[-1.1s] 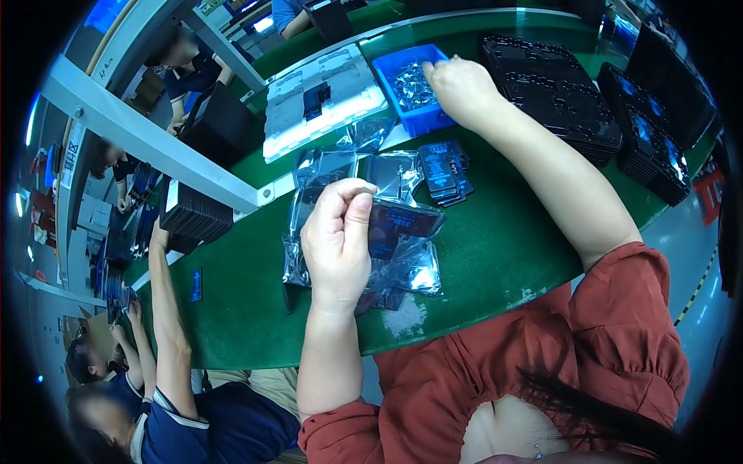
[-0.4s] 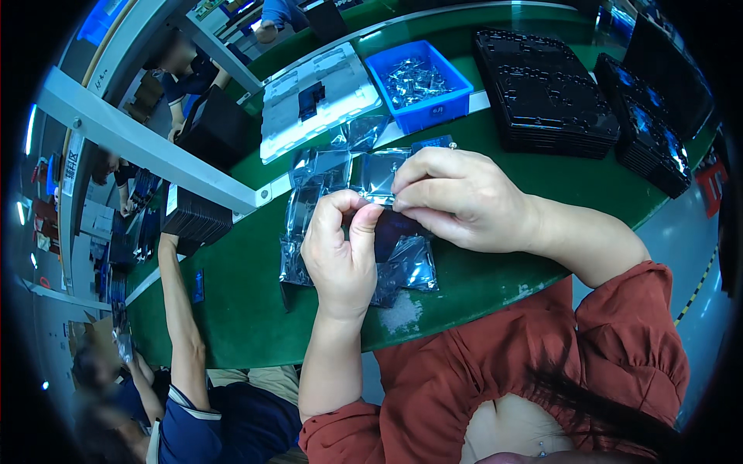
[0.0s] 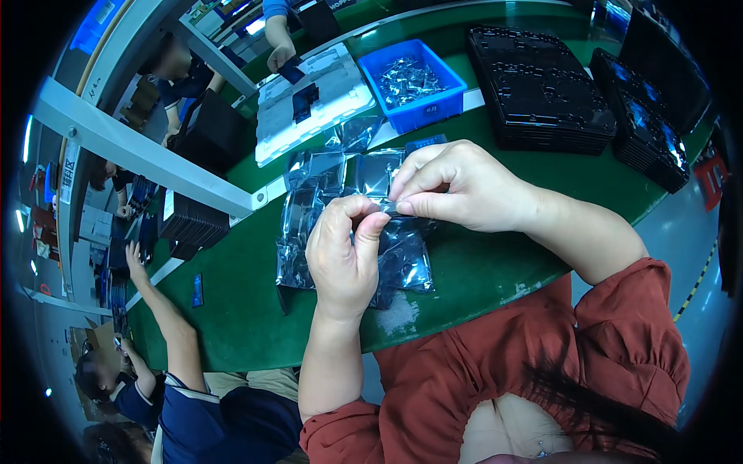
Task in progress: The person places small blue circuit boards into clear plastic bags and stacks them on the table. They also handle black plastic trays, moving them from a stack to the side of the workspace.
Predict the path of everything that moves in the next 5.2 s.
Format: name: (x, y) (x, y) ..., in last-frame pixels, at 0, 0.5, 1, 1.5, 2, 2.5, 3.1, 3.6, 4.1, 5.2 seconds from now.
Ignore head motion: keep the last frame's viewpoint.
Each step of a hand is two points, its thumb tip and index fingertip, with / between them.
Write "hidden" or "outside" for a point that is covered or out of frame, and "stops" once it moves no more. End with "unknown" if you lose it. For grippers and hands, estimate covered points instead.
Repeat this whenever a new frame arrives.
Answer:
blue circuit board: (401, 225) (412, 156) (429, 155) (429, 155) (429, 155) (429, 155) hidden hidden hidden hidden
blue circuit board: (197, 290) (197, 290) (197, 290) (203, 290) (205, 289) (222, 261) (432, 142) hidden hidden hidden
bunch of empty anti-static bags: (354, 195) (354, 195) (354, 195) (354, 195) (354, 195) (354, 195) (354, 195) (358, 217) (338, 227) (313, 279)
left hand: (383, 211)/(372, 209) (349, 198)/(349, 197) (285, 184)/(268, 165) (198, 274)/(185, 275) (210, 285)/(199, 283) (191, 238)/(195, 232) (340, 200)/(312, 174) (387, 284)/(338, 219) (330, 272)/(328, 249) (338, 291)/(277, 246)
right hand: (404, 211)/(403, 206) (415, 127)/(415, 136) (402, 265)/(362, 226) (365, 271)/(343, 243) (368, 280)/(344, 225) (367, 280)/(345, 238) (425, 118)/(421, 119) (427, 207)/(407, 143) (386, 197)/(344, 161) (302, 271)/(297, 262)

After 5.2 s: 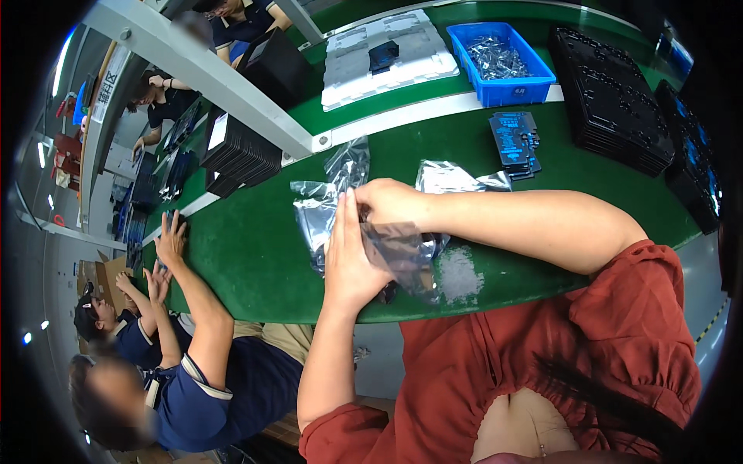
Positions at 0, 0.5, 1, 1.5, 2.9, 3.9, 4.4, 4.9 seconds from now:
bunch of empty anti-static bags: (383, 232) (404, 224) (377, 227) (401, 243) outside hidden hidden hidden
stack of blue circuit boards: (514, 144) (514, 144) (514, 144) (514, 144) (514, 144) (514, 144) (498, 147) (511, 144)
left hand: (397, 251)/(346, 191) (385, 233)/(347, 196) (358, 245)/(345, 230) (408, 253)/(384, 198) outside outside outside/(583, 458) (562, 432)/(590, 423)
right hand: (361, 224)/(357, 213) (363, 230)/(358, 215) (452, 224)/(421, 191) (420, 232)/(389, 211) (404, 297)/(370, 297) (534, 128)/(502, 79) (518, 171)/(490, 119) (525, 159)/(493, 99)

